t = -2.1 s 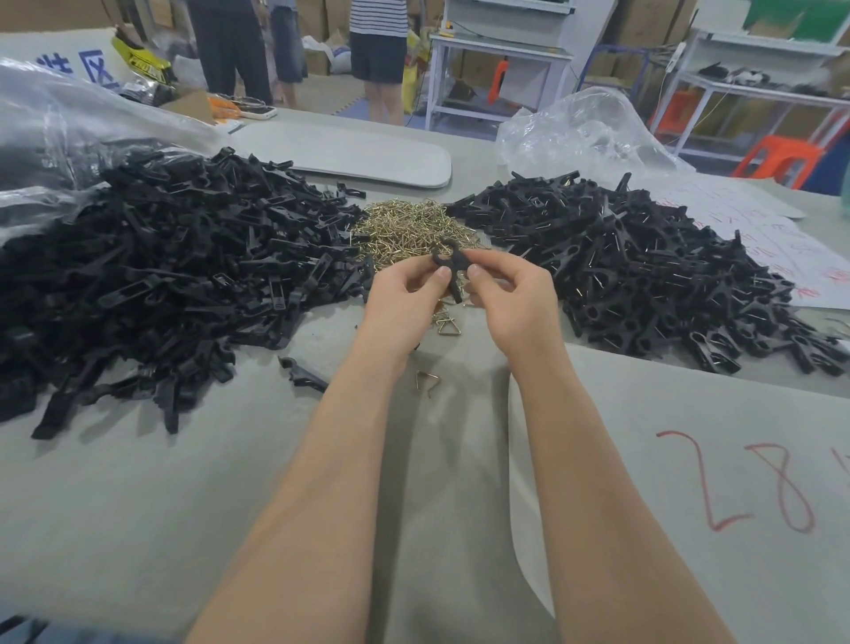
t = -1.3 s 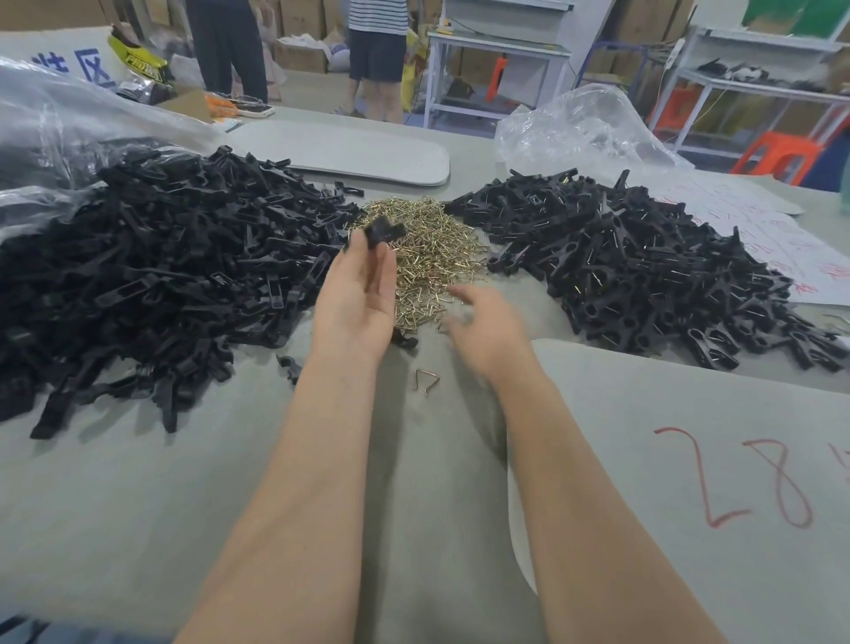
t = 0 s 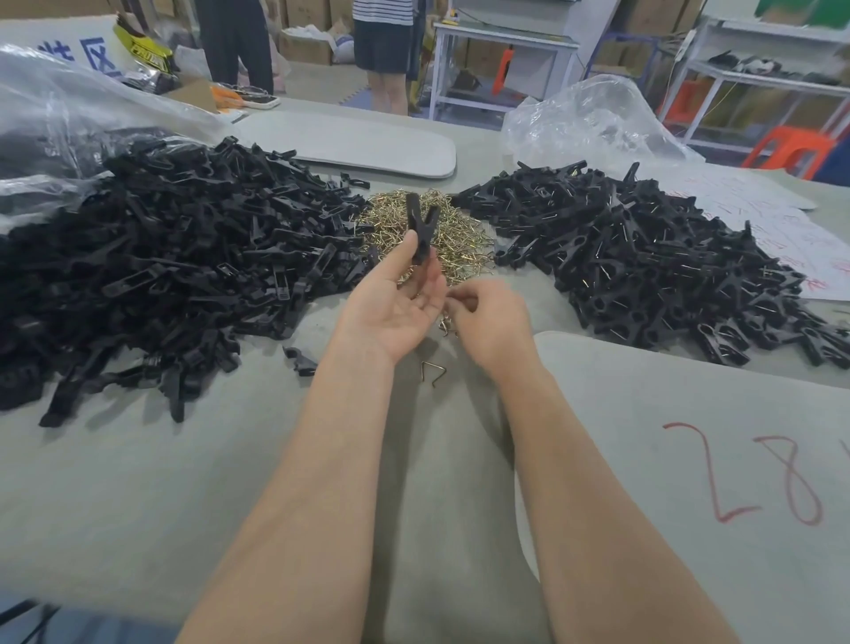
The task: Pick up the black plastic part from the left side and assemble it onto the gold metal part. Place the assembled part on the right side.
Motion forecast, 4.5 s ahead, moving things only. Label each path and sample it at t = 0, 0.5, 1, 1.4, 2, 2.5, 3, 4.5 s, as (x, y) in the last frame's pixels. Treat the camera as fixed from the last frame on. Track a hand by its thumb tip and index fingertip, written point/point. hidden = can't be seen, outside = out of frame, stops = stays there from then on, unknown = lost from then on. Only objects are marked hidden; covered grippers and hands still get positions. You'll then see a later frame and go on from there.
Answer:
black plastic clip: (422, 228) (449, 253) (461, 271) (462, 278) (493, 273) (493, 274) (460, 287) (449, 265)
gold metal spring: (448, 303) (494, 260) (489, 264) (477, 280) hidden hidden hidden hidden
left hand: (421, 237)/(433, 248) (457, 269)/(443, 270) (445, 287)/(458, 261) (449, 290)/(459, 269) (497, 287)/(496, 263) (501, 290)/(503, 260) (480, 301)/(481, 278) (438, 242)/(447, 271)
right hand: (446, 297)/(441, 299) (504, 249)/(504, 252) (494, 256)/(493, 265) (479, 269)/(481, 282) (487, 253)/(450, 289) (482, 258)/(449, 293) (456, 267)/(465, 299) (466, 257)/(465, 244)

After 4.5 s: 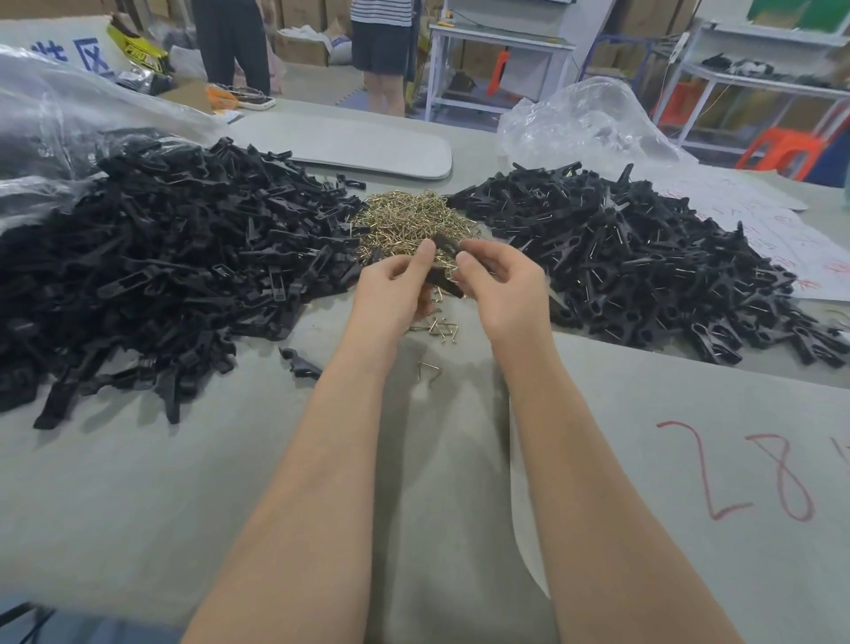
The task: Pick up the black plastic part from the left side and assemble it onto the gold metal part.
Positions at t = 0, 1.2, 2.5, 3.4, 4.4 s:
black plastic clip: (445, 266) (442, 270) (448, 261) (446, 254) (476, 284)
left hand: (433, 243)/(443, 271) (443, 269)/(444, 263) (446, 269)/(452, 258) (438, 241)/(439, 251) (471, 298)/(467, 285)
right hand: (462, 258)/(460, 245) (482, 252)/(473, 246) (466, 262)/(460, 250) (465, 259)/(464, 259) (495, 255)/(493, 253)

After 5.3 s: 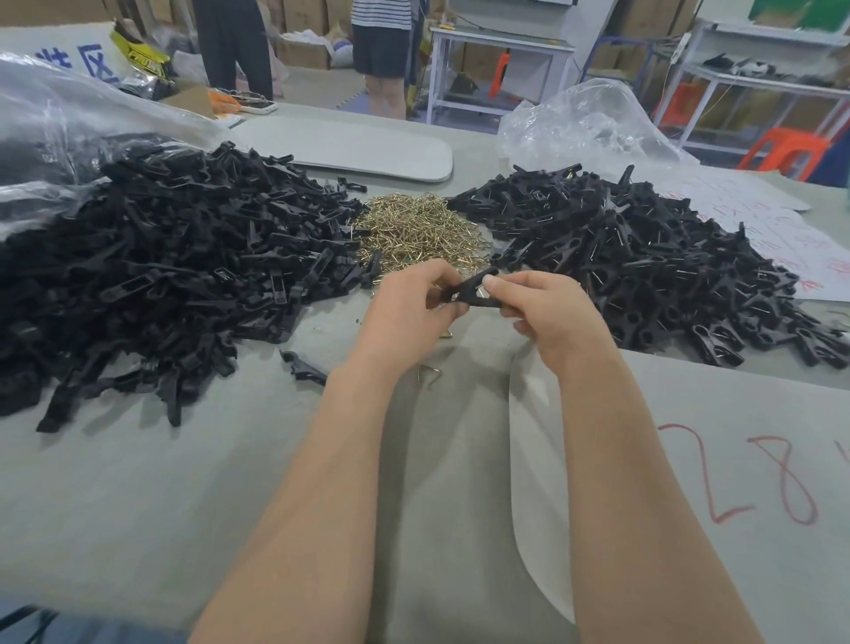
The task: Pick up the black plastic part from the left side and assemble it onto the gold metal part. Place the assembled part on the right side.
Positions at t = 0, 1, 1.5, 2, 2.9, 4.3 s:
black plastic clip: (469, 291) (460, 300) (504, 306) (550, 312) stops
black plastic clip: hidden hidden hidden (408, 248) (434, 278) (451, 267)
left hand: (464, 303)/(467, 289) (475, 313)/(476, 285) (367, 303)/(362, 294) (407, 253)/(398, 282) (414, 239)/(416, 280) (447, 271)/(466, 261)
right hand: (479, 275)/(488, 286) (469, 282)/(466, 292) (465, 275)/(491, 237) (433, 295)/(433, 264) (438, 268)/(450, 267) (470, 268)/(463, 251)

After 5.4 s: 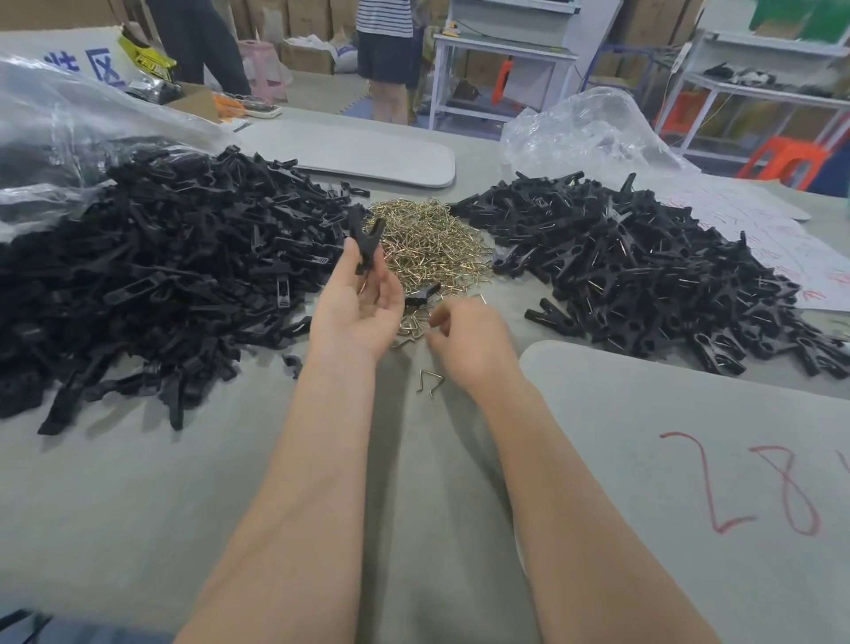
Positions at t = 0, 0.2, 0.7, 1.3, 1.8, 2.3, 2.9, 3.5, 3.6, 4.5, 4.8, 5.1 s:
black plastic clip: (365, 239) (361, 241) (395, 244) (462, 286) (464, 289) (494, 287) (470, 304) hidden hidden hidden hidden hidden
gold metal spring: hidden hidden (455, 306) (481, 274) (483, 281) hidden hidden hidden hidden hidden hidden hidden
left hand: (361, 240)/(380, 251) (361, 244)/(378, 255) (406, 252)/(412, 254) (458, 297)/(457, 285) (459, 299)/(462, 291) (486, 306)/(492, 283) (486, 317)/(492, 290) (374, 306)/(390, 291) (376, 292)/(388, 278) (447, 290)/(427, 256) (447, 274)/(432, 254) (439, 278)/(459, 260)
right hand: (431, 324)/(431, 317) (419, 334)/(431, 319) (436, 305)/(441, 303) (487, 264)/(484, 277) (492, 268)/(492, 281) (494, 271)/(457, 297) (467, 282)/(462, 302) (432, 320)/(408, 274) (429, 328)/(404, 284) (474, 272)/(466, 260) (457, 270)/(444, 261) (468, 271)/(455, 256)

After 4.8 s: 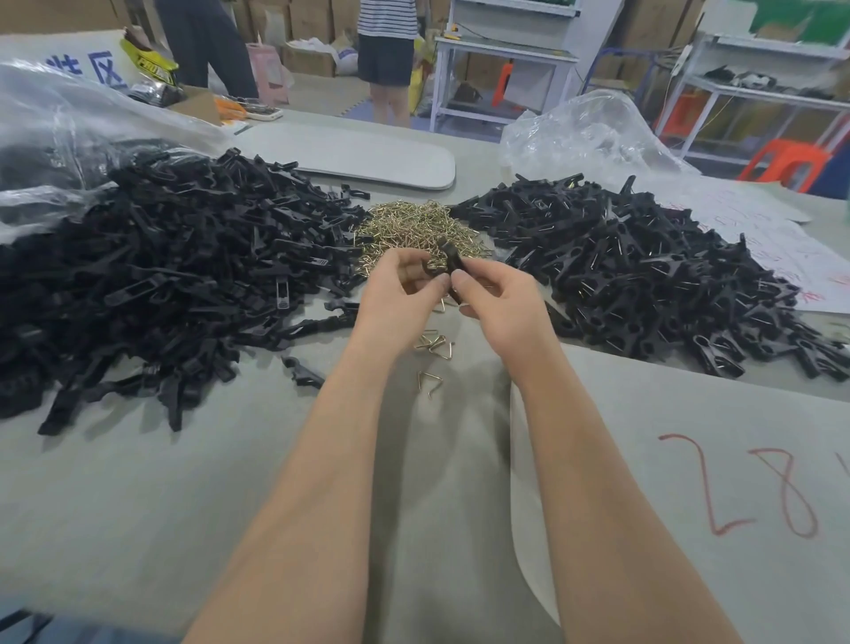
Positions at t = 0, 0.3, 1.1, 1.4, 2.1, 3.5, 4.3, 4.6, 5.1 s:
black plastic clip: (448, 268) (447, 272) (455, 269) (398, 232) (399, 242) (466, 295) (474, 294) (496, 304) (478, 299)
gold metal spring: hidden hidden hidden hidden (440, 308) (493, 296) (489, 296) hidden hidden
left hand: (446, 276)/(431, 256) (438, 280)/(458, 261) (447, 265)/(452, 254) (395, 244)/(399, 244) (402, 253)/(402, 261) (455, 304)/(460, 285) (468, 309)/(470, 289) (495, 315)/(495, 290) (495, 316)/(488, 304)
right hand: (456, 272)/(443, 263) (467, 273)/(454, 258) (467, 271)/(454, 271) (426, 307)/(447, 295) (447, 307)/(434, 307) (488, 283)/(488, 289) (483, 279)/(487, 295) (488, 269)/(450, 304) (455, 269)/(431, 309)

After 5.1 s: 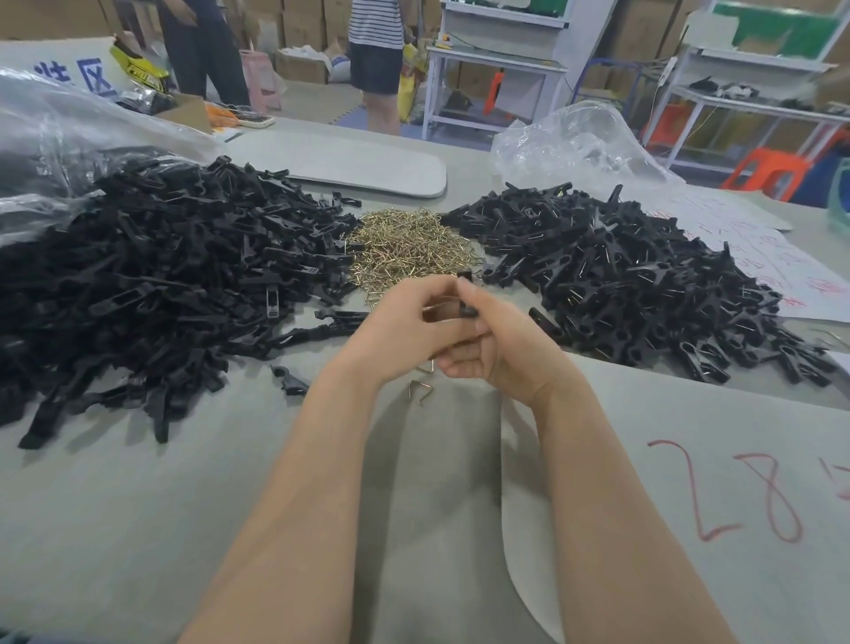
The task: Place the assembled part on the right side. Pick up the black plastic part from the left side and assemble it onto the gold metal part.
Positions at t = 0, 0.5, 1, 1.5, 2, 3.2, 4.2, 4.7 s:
black plastic clip: hidden hidden (419, 292) (441, 295) (438, 296) (445, 285) (446, 286) (403, 263)
left hand: (484, 325)/(478, 313) (363, 320)/(342, 291) (420, 300)/(430, 280) (438, 304)/(442, 284) (425, 291)/(432, 282) (437, 293)/(437, 279) (436, 292)/(451, 278) (416, 260)/(413, 270)
right hand: (444, 278)/(422, 317) (564, 267)/(643, 248) (433, 297)/(425, 271) (447, 299)/(444, 282) (451, 281)/(463, 268) (456, 292)/(453, 274) (448, 293)/(454, 277) (425, 298)/(427, 282)

